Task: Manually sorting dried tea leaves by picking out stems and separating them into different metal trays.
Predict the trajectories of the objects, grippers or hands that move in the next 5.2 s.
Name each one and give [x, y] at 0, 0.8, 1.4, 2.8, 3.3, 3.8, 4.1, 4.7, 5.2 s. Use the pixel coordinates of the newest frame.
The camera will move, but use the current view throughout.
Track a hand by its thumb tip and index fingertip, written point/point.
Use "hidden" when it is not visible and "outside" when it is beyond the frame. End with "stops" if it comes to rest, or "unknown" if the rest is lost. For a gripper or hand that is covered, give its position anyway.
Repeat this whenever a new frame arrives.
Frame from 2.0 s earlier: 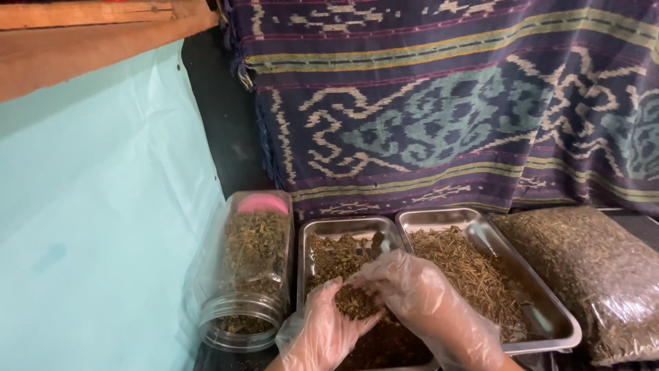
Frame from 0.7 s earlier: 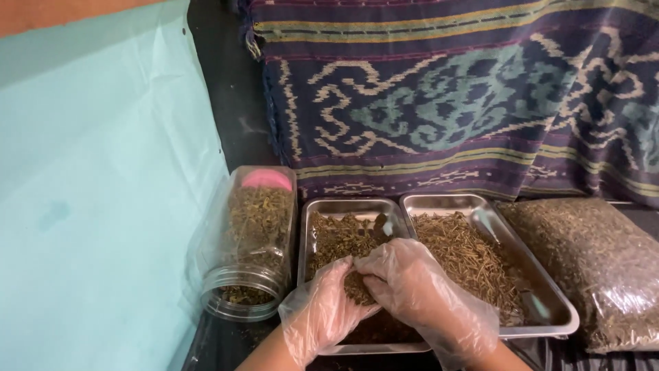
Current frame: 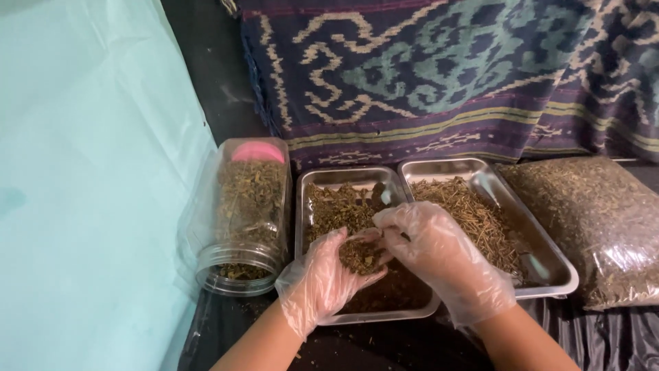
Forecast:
handful of dried tea leaves: [359, 257] [357, 256] [357, 257] [362, 256] [357, 259] [346, 242] [353, 251] [362, 235] [360, 252]
left hand: [344, 229]/[359, 230] [346, 229]/[376, 234] [347, 218]/[365, 230] [335, 219]/[370, 228] [335, 223]/[366, 230] [324, 221]/[349, 211] [351, 225]/[374, 214] [314, 209]/[355, 205] [345, 215]/[362, 217]
right hand: [382, 232]/[371, 232] [406, 227]/[395, 216] [383, 255]/[383, 261] [377, 244]/[364, 237] [370, 253]/[349, 242] [378, 275]/[355, 255] [359, 278]/[340, 252] [378, 258]/[359, 244] [391, 258]/[341, 224]

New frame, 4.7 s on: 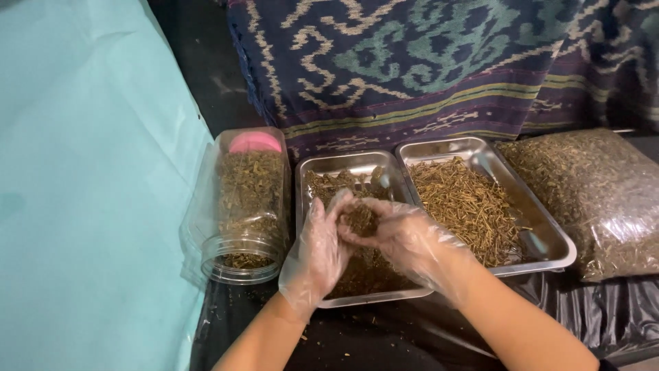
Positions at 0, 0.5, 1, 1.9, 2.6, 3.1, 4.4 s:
handful of dried tea leaves: [359, 218] [357, 235] [353, 236] [355, 248] [358, 242] [338, 235] hidden
left hand: [309, 195]/[350, 189] [341, 199]/[359, 200] [337, 210]/[359, 206] [328, 206]/[365, 212] [330, 211]/[368, 217] [329, 212]/[349, 205] [250, 252]/[238, 261]
right hand: [376, 240]/[356, 227] [387, 239]/[336, 208] [382, 211]/[369, 208] [355, 236]/[348, 232] [376, 223]/[357, 223] [415, 197]/[402, 206] [355, 252]/[355, 248]

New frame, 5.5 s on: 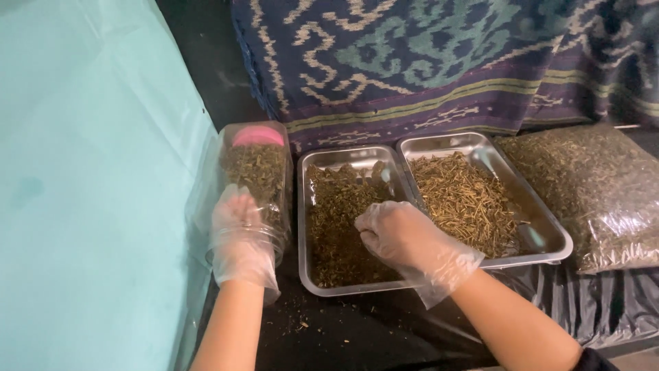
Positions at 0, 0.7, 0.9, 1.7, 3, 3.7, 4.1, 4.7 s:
left hand: [219, 218]/[231, 196] [260, 262]/[250, 273] [319, 222]/[316, 224] [347, 206]/[354, 216] [344, 206]/[348, 199] [349, 208]/[351, 205] [350, 210]/[353, 208] [348, 209]/[350, 213]
right hand: [364, 245]/[364, 240] [385, 223]/[375, 216] [389, 230]/[379, 226] [382, 226]/[374, 216] [392, 243]/[384, 240] [399, 237]/[390, 236] [400, 231]/[391, 231] [374, 254]/[357, 255]

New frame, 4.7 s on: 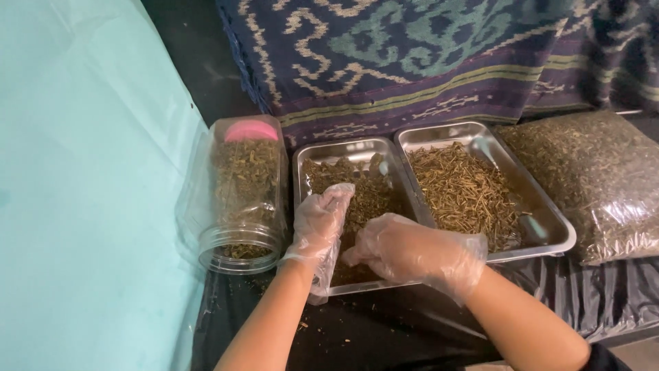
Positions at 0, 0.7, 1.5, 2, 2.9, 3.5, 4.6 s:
left hand: [344, 203]/[346, 207] [347, 201]/[348, 197] [344, 199]/[346, 196] [341, 207]/[342, 199] [340, 207]/[343, 196] [340, 212]/[342, 196] [343, 198]/[345, 190]
right hand: [371, 251]/[354, 252] [385, 232]/[377, 227] [418, 207]/[421, 212] [421, 218]/[417, 214] [402, 216]/[384, 209] [419, 204]/[403, 197] [381, 218]/[366, 217]

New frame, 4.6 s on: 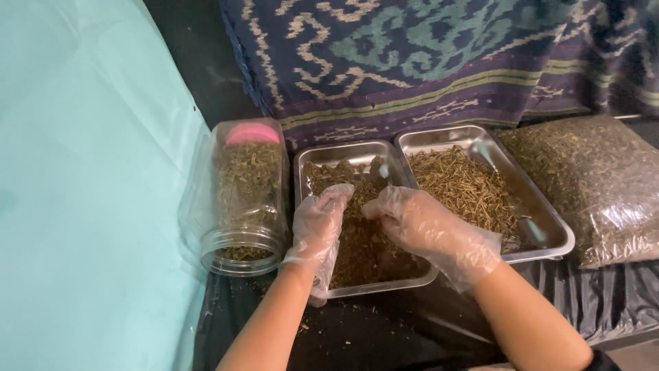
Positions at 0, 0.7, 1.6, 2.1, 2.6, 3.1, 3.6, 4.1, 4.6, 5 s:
right hand: [383, 220]/[368, 219] [378, 224]/[380, 226] [392, 234]/[395, 233] [393, 217]/[383, 219] [393, 216]/[377, 213] [441, 181]/[434, 184] [364, 254]/[350, 257] [402, 198]/[377, 190] [385, 197]/[372, 198] [378, 228]/[383, 223]

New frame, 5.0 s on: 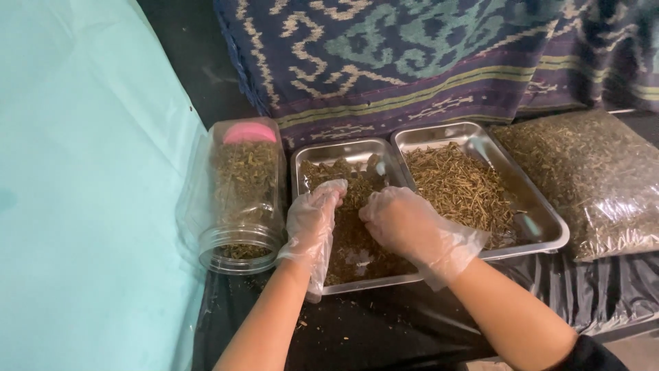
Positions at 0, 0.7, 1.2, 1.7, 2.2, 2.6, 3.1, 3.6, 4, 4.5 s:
left hand: [336, 192]/[339, 189] [336, 193]/[338, 191] [338, 190]/[340, 185] [338, 191]/[339, 189] [340, 191]/[341, 191] [340, 191]/[342, 193] [337, 192]/[339, 192] [337, 197]/[342, 194] [342, 206]/[348, 200] [348, 237]/[360, 208]
right hand: [375, 224]/[380, 220] [385, 210]/[365, 194] [387, 206]/[366, 205] [396, 206]/[375, 201] [397, 205]/[378, 198] [380, 249]/[370, 248] [394, 221]/[382, 221] [411, 197]/[393, 195] [400, 217]/[398, 218] [399, 204]/[377, 197]

